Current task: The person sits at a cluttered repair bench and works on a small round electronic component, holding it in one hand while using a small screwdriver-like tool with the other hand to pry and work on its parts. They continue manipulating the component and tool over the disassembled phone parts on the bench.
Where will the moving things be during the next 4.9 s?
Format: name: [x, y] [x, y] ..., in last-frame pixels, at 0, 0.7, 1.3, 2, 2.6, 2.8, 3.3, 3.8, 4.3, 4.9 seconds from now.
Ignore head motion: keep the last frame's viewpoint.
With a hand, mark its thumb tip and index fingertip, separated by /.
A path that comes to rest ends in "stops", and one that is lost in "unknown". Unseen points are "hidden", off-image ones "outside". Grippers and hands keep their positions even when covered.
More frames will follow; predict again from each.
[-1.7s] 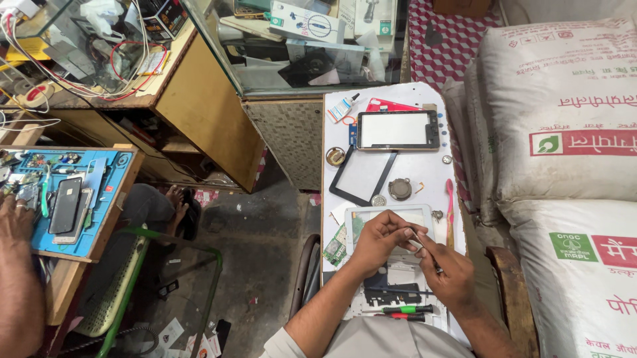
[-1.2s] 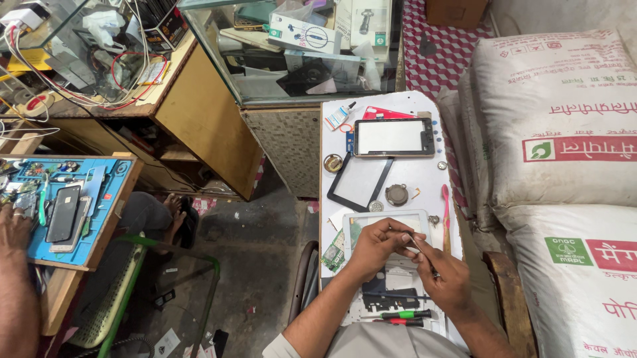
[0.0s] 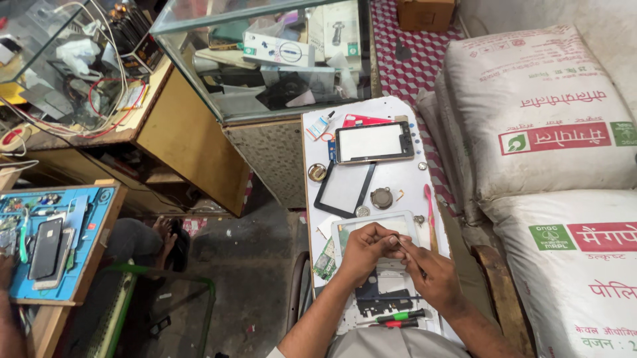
small round electronic component: [398, 239] [398, 237] [401, 239] [400, 239] [400, 223] [400, 218] [400, 219] [397, 221] [400, 219] [401, 217]
thin metal screwdriver-like tool: [414, 261] [415, 259] [418, 261] [417, 260] [419, 234] [418, 221] [414, 227] [414, 231] [416, 230] [420, 229]
left hand: [393, 236]/[396, 238] [394, 238]/[396, 237] [396, 239]/[401, 235] [396, 236]/[400, 235] [400, 225]/[407, 224] [396, 218]/[404, 214] stops
right hand: [407, 257]/[402, 236] [409, 258]/[402, 236] [409, 255]/[405, 236] [409, 255]/[404, 235] [405, 222]/[396, 209] [410, 207]/[402, 212] [407, 222]/[407, 208] [401, 225]/[395, 207] [406, 223]/[404, 207] [407, 224]/[400, 204]

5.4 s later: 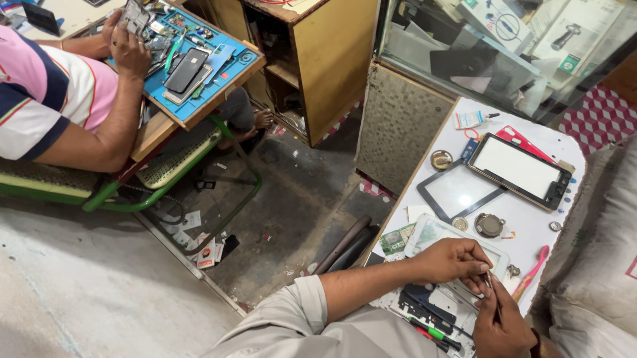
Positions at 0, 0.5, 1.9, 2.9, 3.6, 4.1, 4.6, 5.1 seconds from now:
right hand: [491, 289]/[496, 277] [487, 292]/[495, 278] [484, 297]/[493, 286] [484, 297]/[495, 286] [486, 297]/[497, 287] stops

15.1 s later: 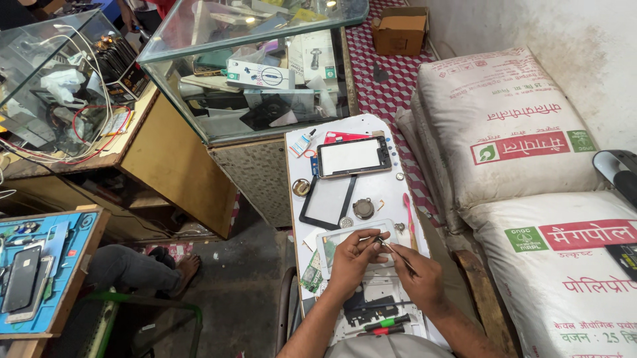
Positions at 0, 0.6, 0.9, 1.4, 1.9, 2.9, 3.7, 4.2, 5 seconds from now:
small round electronic component: [379, 240] [379, 239] [376, 242] [377, 244] [381, 243] [383, 241] [385, 245] [391, 256] [393, 258]
thin metal screwdriver-like tool: [399, 257] [400, 254] [397, 257] [397, 258] [400, 255] [402, 254] [409, 233] [405, 237] [408, 239]
left hand: [377, 245]/[378, 232] [376, 242]/[378, 230] [371, 242]/[376, 230] [371, 243]/[375, 238] [377, 247]/[376, 239] [378, 243]/[379, 241] [380, 245]/[376, 236] [388, 257]/[388, 255] [389, 260]/[388, 254]
right hand: [394, 256]/[394, 244] [395, 255]/[395, 242] [392, 256]/[390, 243] [391, 257]/[389, 244] [394, 255]/[393, 243] [396, 253]/[395, 241] [404, 253]/[393, 237] [395, 256]/[394, 245] [396, 256]/[400, 256]

